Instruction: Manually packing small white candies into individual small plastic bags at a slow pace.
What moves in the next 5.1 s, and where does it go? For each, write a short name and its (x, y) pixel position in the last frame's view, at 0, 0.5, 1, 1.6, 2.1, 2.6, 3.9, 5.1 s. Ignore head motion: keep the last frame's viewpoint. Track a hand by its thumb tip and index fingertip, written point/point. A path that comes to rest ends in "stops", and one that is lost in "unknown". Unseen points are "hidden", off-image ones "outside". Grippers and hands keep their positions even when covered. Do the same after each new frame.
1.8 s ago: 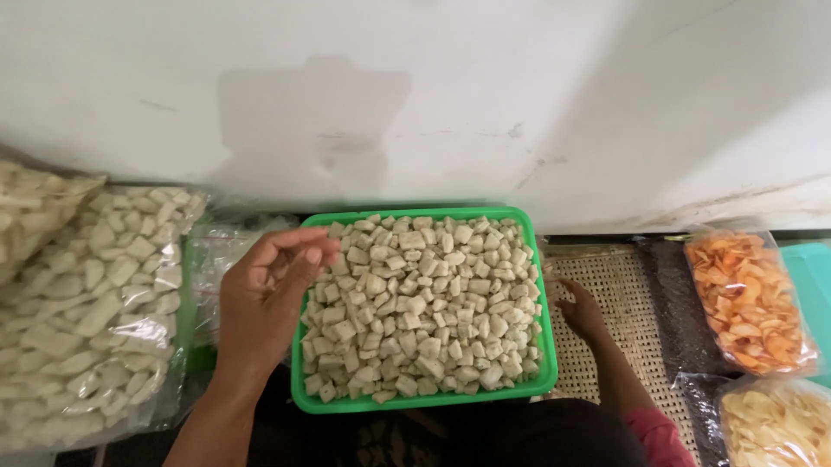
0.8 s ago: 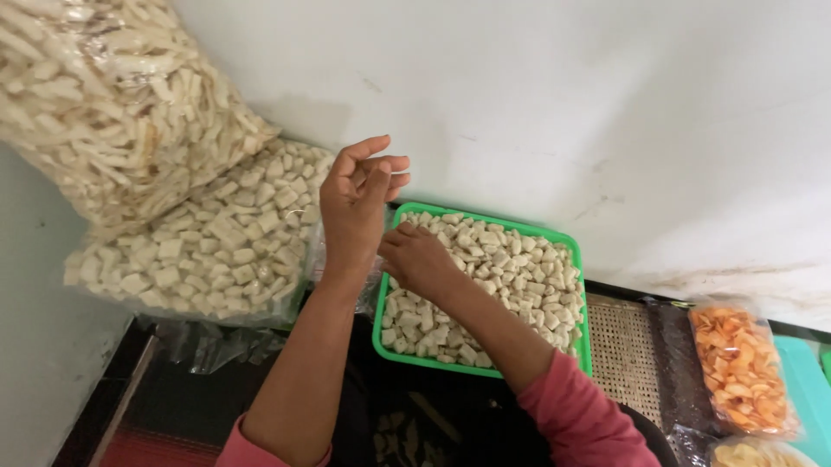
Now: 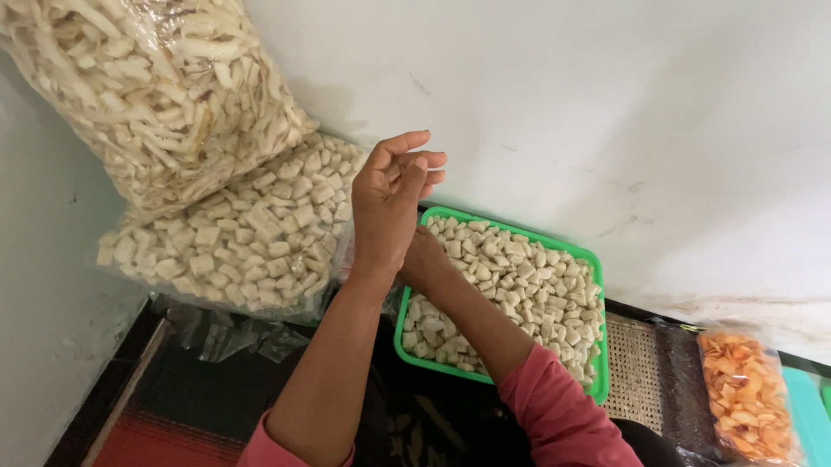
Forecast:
small clear zip bag with red seal: hidden (404, 255) (529, 250) (541, 282) (537, 280) (541, 271) (548, 276) (532, 291)
left hand: (418, 165)/(426, 140) (419, 171)/(427, 145) (507, 275)/(527, 234) (522, 287)/(502, 278) (520, 268)/(510, 275) (539, 282)/(516, 234) (515, 279)/(511, 270) (506, 291)/(515, 283)
right hand: (386, 255)/(396, 250) (420, 228)/(419, 226) (527, 244)/(526, 246) (588, 273)/(582, 262) (549, 296)/(541, 279) (569, 287)/(557, 281) (590, 280)/(575, 281) (545, 310)/(542, 303)

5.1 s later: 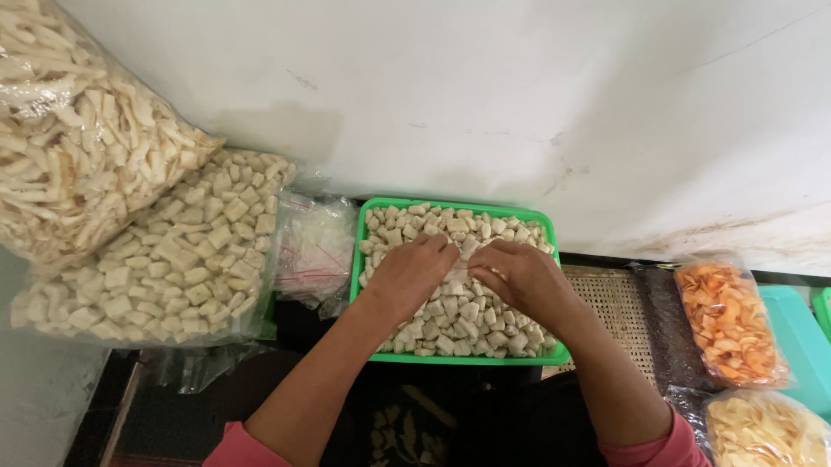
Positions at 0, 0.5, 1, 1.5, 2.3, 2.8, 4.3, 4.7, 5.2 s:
small white candy: hidden hidden (505, 278) (498, 242) hidden hidden hidden hidden hidden
small white candy: hidden hidden hidden hidden hidden hidden hidden (515, 273) (484, 251)
left hand: (439, 263)/(447, 253) (421, 246)/(440, 239) (426, 247)/(447, 247) (436, 252)/(448, 253) (449, 257)/(453, 260) (453, 256)/(448, 261) (451, 243)/(447, 252) (451, 243)/(447, 251) (455, 251)/(452, 259)
right hand: (475, 275)/(471, 269) (548, 297)/(543, 283) (510, 289)/(505, 276) (507, 252)/(504, 233) (477, 274)/(469, 262) (488, 274)/(480, 258) (528, 290)/(516, 268) (525, 278)/(520, 263) (503, 251)/(497, 245)

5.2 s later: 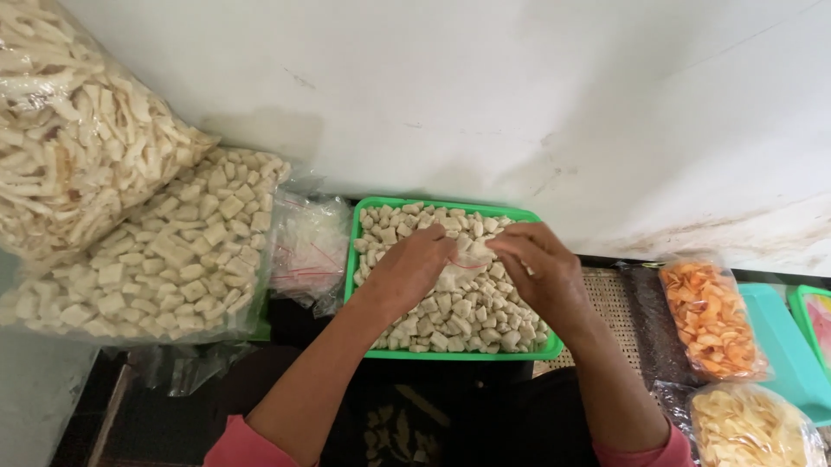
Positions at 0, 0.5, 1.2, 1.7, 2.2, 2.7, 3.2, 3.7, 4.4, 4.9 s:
small white candy: hidden hidden hidden hidden hidden (505, 249) (468, 251) hidden hidden hidden
right hand: (499, 250)/(493, 243) (494, 255)/(479, 259) (495, 259)/(477, 261) (520, 341)/(506, 335) (517, 329)/(502, 314) (511, 257)/(497, 234) (484, 256)/(472, 240) (472, 267)/(469, 260) (477, 286)/(470, 267) (472, 277)/(478, 270)

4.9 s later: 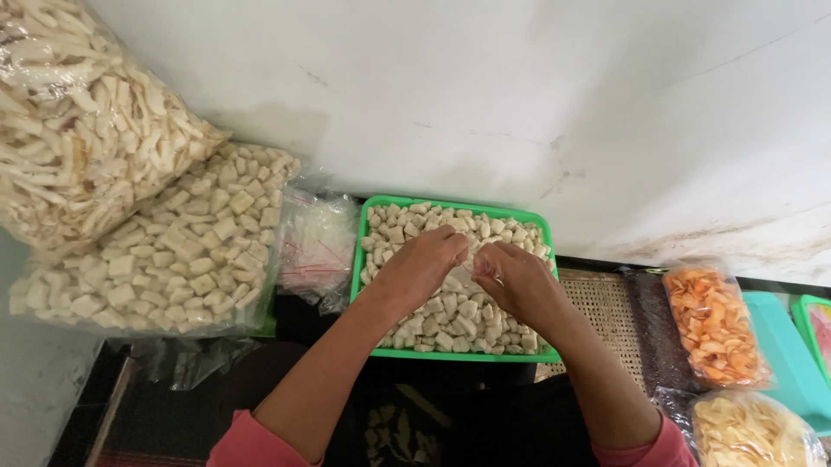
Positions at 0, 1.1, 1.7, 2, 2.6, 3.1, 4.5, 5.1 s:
right hand: (478, 278)/(483, 271) (502, 290)/(496, 279) (508, 260)/(507, 250) (486, 257)/(480, 246) (499, 267)/(473, 268) (535, 287)/(533, 284) (487, 265)/(478, 253) (491, 265)/(473, 256)

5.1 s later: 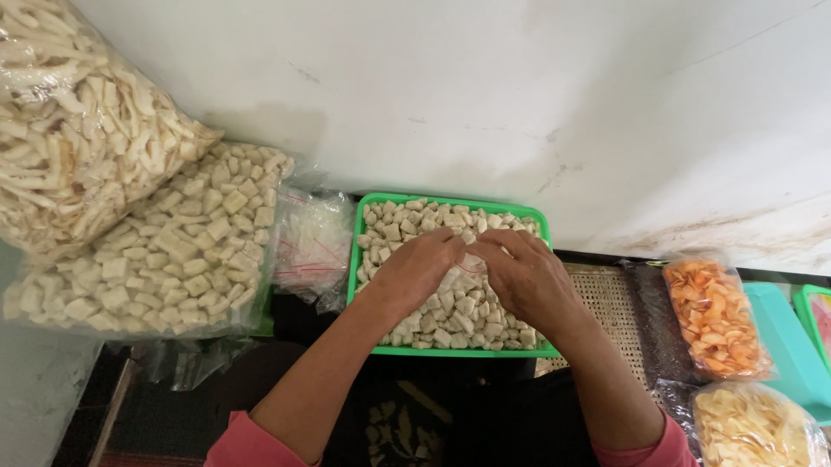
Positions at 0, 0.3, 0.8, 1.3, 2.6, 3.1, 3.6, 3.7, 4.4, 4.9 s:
right hand: (489, 261)/(471, 253) (499, 267)/(478, 263) (499, 267)/(479, 262) (517, 261)/(491, 252) (481, 253)/(471, 242) (499, 260)/(470, 246) (524, 265)/(514, 264) (521, 298)/(521, 295) (514, 300)/(505, 285) (514, 308)/(511, 288)

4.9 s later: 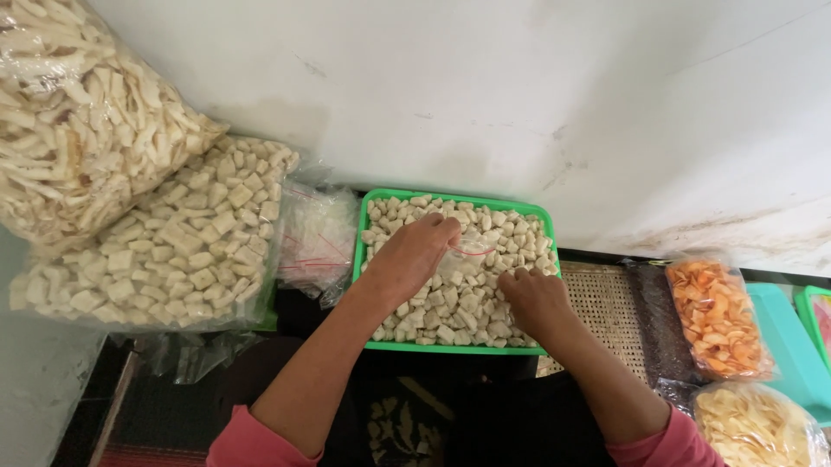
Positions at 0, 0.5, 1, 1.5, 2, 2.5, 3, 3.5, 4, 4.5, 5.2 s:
small clear zip bag with red seal: (464, 259) (464, 266) (465, 268) (461, 271) (465, 263) (464, 262) (466, 270) (469, 273) (466, 272) (468, 274) (467, 287)
left hand: (448, 238)/(446, 245) (452, 244)/(451, 252) (457, 247)/(457, 254) (459, 253)/(464, 250) (447, 242)/(452, 246) (446, 242)/(448, 245) (452, 249)/(455, 252) (451, 250)/(457, 254) (455, 251)/(461, 250) (460, 251)/(464, 253) (469, 267)/(467, 269)
right hand: (517, 307)/(513, 287) (494, 252)/(475, 239) (487, 258)/(475, 251) (479, 268)/(467, 257) (514, 267)/(506, 260) (503, 291)/(505, 284) (490, 257)/(484, 247) (492, 265)/(494, 260) (503, 266)/(480, 259) (489, 269)/(486, 267) (489, 275)/(486, 270)

